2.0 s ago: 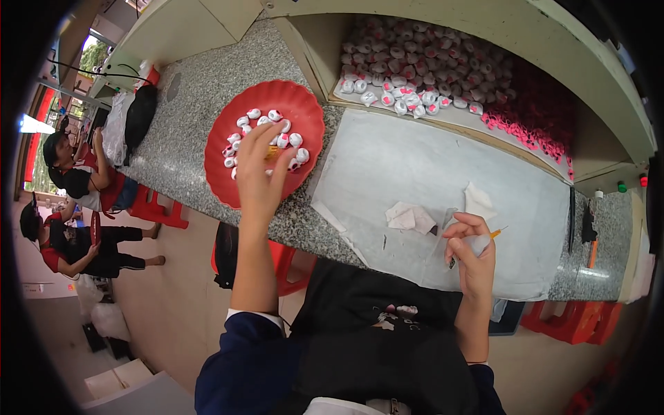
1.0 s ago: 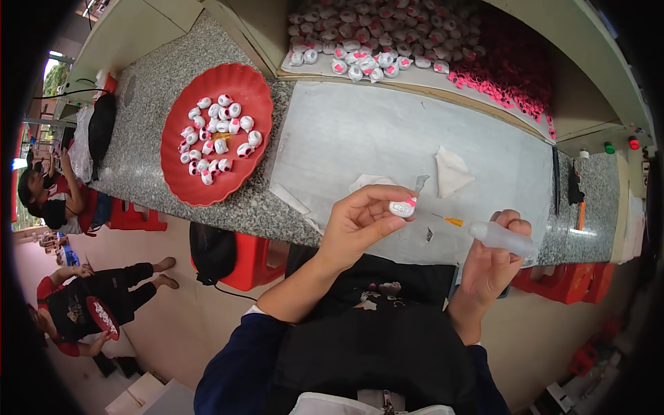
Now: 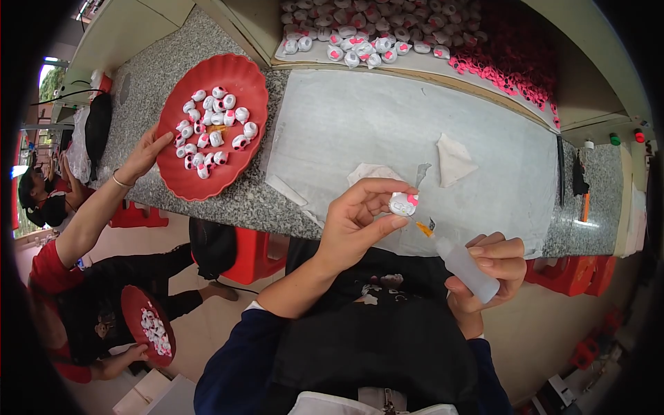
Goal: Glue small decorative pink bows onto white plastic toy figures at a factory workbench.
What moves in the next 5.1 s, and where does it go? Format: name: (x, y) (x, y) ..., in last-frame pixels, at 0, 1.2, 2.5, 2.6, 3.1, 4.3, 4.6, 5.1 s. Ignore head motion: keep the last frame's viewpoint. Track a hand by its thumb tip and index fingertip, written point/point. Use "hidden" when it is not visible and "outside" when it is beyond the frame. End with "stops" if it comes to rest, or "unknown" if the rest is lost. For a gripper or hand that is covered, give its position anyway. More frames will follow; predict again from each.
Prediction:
translucent glue bottle with orange needle tip: (467, 270) (462, 269) (463, 69) (463, 69) (475, 196) (432, 221) (434, 227) (431, 220)
white toy figure head with pink bow: hidden (409, 209) (354, 173) (354, 172) (371, 184) (391, 214) (396, 226) (394, 214)
right hand: (437, 287)/(482, 264) (433, 285)/(478, 266) (466, 77)/(463, 60) (467, 77)/(463, 60) (440, 190)/(450, 187) (395, 233)/(405, 195) (398, 240)/(403, 211) (400, 225)/(402, 200)

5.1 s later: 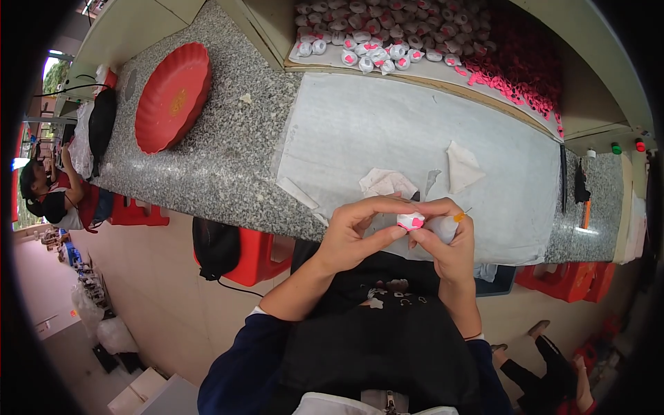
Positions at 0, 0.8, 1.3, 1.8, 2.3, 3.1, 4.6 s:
translucent glue bottle with orange needle tip: (444, 227) (450, 211) (467, 220) (469, 229) (456, 197) (483, 207) (473, 271)
red scalloped plate with gold emblem: (174, 99) (166, 102) (237, 133) (242, 136) stops
white toy figure head with pink bow: (411, 221) (183, 97) (207, 170) stops
white toy figure head with pink bow: hidden hidden hidden hidden (426, 190) (409, 181) (408, 209)
left hand: (401, 236)/(411, 212) (195, 98)/(189, 94) (291, 160)/(284, 146) (383, 65)/(392, 50) (404, 144)/(414, 128) (411, 199)/(409, 167) (407, 228)/(401, 192)
right hand: (414, 231)/(417, 208) (423, 211)/(422, 188) (439, 219)/(440, 202) (459, 242)/(469, 210) (451, 204)/(452, 179) (484, 218)/(489, 187) (444, 284)/(486, 264)

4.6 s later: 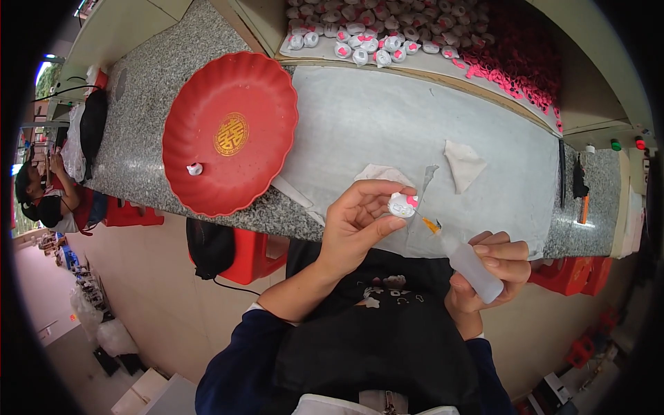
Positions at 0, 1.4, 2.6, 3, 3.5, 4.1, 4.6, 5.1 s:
translucent glue bottle with orange needle tip: (473, 270) (497, 237) (490, 181) (456, 200) (439, 219) (442, 217) (439, 217) (429, 216)
white toy figure head with pink bow: (404, 204) (385, 187) (379, 180) (395, 194) (398, 202) (404, 209) (402, 215) (389, 220)
small pink plastic decoration: hidden hidden (442, 172) (401, 203) hidden hidden hidden hidden
left hand: (403, 225)/(396, 187) (388, 208)/(381, 170) (385, 198)/(377, 165) (392, 208)/(394, 184) (390, 217)/(392, 190) (394, 224)/(402, 197) (395, 229)/(400, 202) (385, 235)/(387, 218)
right hand: (443, 284)/(486, 262) (475, 249)/(506, 231) (454, 179)/(460, 172) (415, 207)/(421, 199) (404, 220)/(418, 191) (404, 223)/(409, 199) (404, 227)/(407, 203) (397, 230)/(398, 210)

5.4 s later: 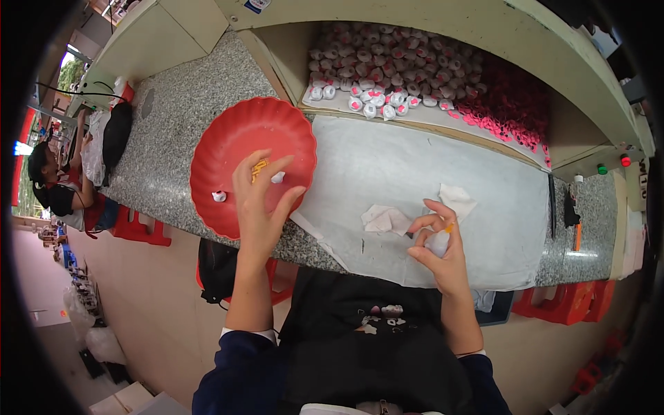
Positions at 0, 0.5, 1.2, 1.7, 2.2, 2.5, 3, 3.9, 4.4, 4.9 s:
translucent glue bottle with orange needle tip: (439, 241) (454, 251) (457, 289) (445, 297) (447, 297) (445, 298) (451, 297) (465, 145) (451, 253) (442, 254)
white toy figure head with pink bow: (277, 176) (224, 174) stops
white toy figure head with pink bow: hidden (393, 96) (387, 235) (390, 239) (391, 241) (393, 244) (396, 243) (360, 214) (390, 236) (399, 247)
left hand: (292, 182)/(286, 163) (392, 107)/(389, 88) (385, 248)/(382, 218) (390, 255)/(387, 225) (390, 256)/(387, 226) (393, 258)/(390, 228) (396, 261)/(395, 236) (362, 228)/(353, 199) (388, 250)/(385, 226) (396, 256)/(402, 239)
right hand: (409, 253)/(422, 207) (448, 261)/(449, 236) (434, 307)/(472, 281) (416, 319)/(459, 291) (422, 313)/(464, 294) (420, 314)/(462, 295) (422, 315)/(463, 291) (466, 145)/(463, 135) (416, 255)/(423, 249) (411, 256)/(415, 250)

